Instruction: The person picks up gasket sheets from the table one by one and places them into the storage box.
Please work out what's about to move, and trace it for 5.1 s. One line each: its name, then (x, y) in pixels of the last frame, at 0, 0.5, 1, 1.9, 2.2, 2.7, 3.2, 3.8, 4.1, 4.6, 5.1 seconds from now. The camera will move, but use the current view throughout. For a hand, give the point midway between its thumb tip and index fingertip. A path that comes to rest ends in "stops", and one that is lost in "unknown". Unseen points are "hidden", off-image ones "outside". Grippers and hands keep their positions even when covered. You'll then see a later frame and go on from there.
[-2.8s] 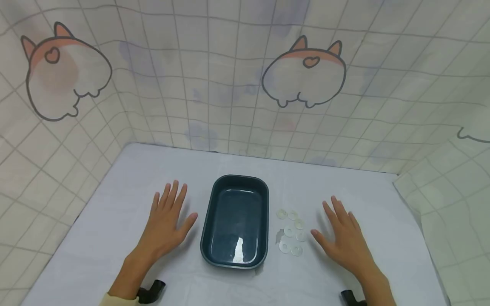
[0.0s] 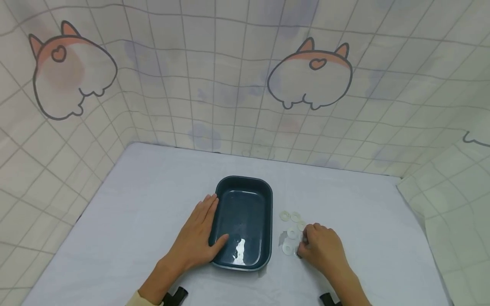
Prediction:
silver metal washer: (302, 238) (303, 238) (303, 231) (268, 210) (261, 209) (253, 207) (249, 207) (246, 217) stops
right hand: (302, 238) (302, 237) (298, 227) (266, 209) (259, 207) (250, 206) (249, 206) (254, 204) (271, 206) (294, 230) (299, 243)

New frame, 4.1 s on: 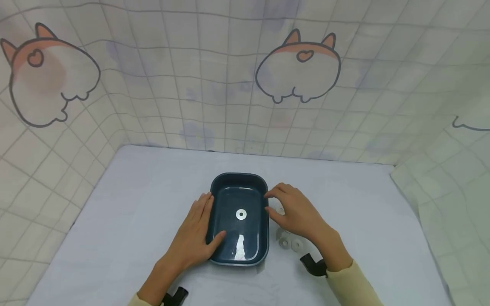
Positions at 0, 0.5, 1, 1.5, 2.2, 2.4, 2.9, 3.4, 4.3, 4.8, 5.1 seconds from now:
silver metal washer: (297, 245) (297, 245) (297, 245) (297, 245) (297, 245) (297, 246) (297, 245) (296, 245) (298, 245) (299, 240) (297, 234)
right hand: (265, 202) (290, 225) (295, 238) (295, 243) (295, 242) (295, 242) (296, 243) (297, 245) (297, 244) (296, 238) (294, 233)

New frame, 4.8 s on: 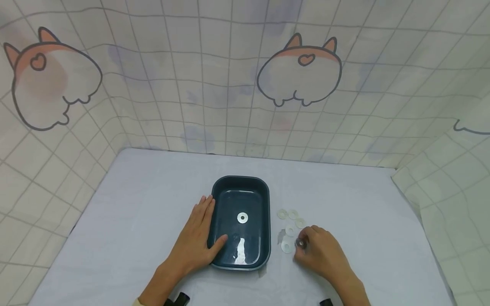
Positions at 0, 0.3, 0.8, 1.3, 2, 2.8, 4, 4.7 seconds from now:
silver metal washer: (300, 243) (299, 237) (295, 228) (290, 216) (280, 208) (267, 200) (248, 194) (241, 194)
right hand: (297, 242) (296, 236) (292, 226) (288, 215) (278, 208) (266, 199) (248, 192) (240, 194)

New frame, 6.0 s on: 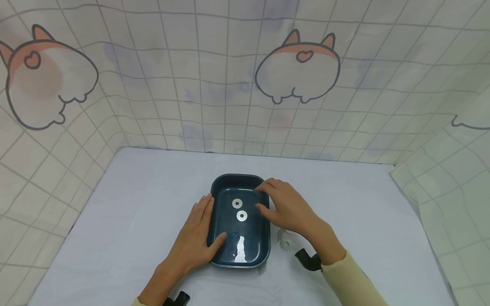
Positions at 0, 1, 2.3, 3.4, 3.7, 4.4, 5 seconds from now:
right hand: (256, 197) (278, 220) (284, 241) (284, 242) (285, 241) stops

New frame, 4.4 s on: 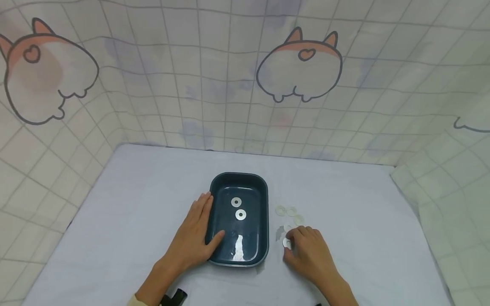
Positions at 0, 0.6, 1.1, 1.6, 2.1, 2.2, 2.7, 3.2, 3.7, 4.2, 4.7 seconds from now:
silver metal washer: (287, 243) (287, 242) (289, 229) (287, 217) (281, 209) (280, 208) (276, 201) (268, 195) (262, 188) (257, 183) (253, 181)
right hand: (287, 240) (286, 238) (286, 226) (284, 215) (278, 207) (277, 206) (273, 200) (265, 194) (260, 187) (255, 182) (251, 180)

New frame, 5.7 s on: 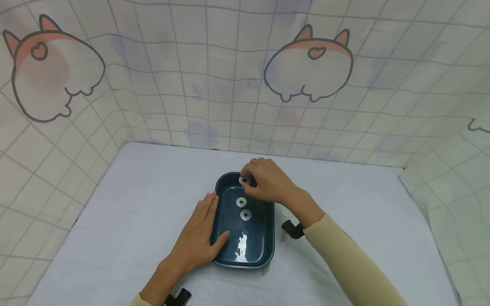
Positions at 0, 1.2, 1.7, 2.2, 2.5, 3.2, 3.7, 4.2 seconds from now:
silver metal washer: (244, 180) (239, 192) stops
right hand: (242, 179) (262, 185) (275, 197) (282, 211) (283, 221) (290, 226) (292, 228) (292, 229)

